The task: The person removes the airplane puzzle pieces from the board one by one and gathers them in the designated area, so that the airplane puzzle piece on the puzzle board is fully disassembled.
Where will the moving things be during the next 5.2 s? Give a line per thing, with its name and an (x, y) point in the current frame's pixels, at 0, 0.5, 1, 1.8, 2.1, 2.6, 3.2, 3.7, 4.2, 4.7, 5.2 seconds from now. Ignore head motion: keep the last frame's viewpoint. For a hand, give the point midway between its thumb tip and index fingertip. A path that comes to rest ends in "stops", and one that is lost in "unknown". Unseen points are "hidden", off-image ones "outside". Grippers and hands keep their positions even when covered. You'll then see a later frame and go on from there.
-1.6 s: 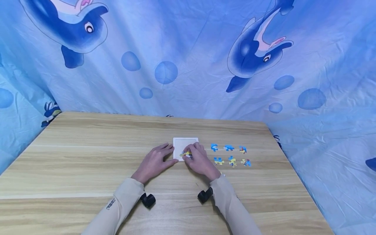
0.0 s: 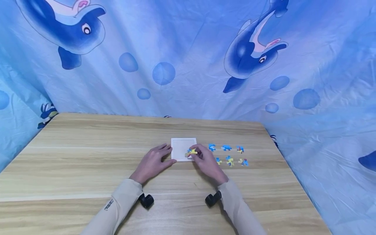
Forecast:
yellow and white puzzle edge piece: (190, 153) (200, 156) (209, 160) (221, 166) (226, 168) (233, 172) (234, 175) stops
right hand: (187, 154) (196, 157) (206, 161) (219, 166) (224, 169) (230, 172) (232, 175) (231, 174) (232, 175) (231, 172) (216, 167)

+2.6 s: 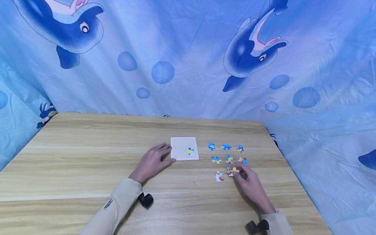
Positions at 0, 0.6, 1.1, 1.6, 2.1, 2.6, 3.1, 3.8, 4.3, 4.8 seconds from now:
right hand: (230, 171) (231, 174) (231, 173) (231, 174) (230, 171) (216, 166) (200, 159) (187, 153) stops

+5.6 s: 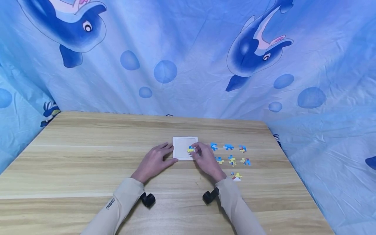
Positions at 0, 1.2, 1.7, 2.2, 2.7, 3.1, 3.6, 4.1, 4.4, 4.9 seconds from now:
blue, yellow and white puzzle corner piece: (192, 150) (207, 156) (218, 161) (228, 164) (238, 168) (246, 171) (249, 175) stops
right hand: (188, 151) (205, 156) (217, 161) (227, 165) (239, 168) (245, 170) (250, 173) (249, 175) stops

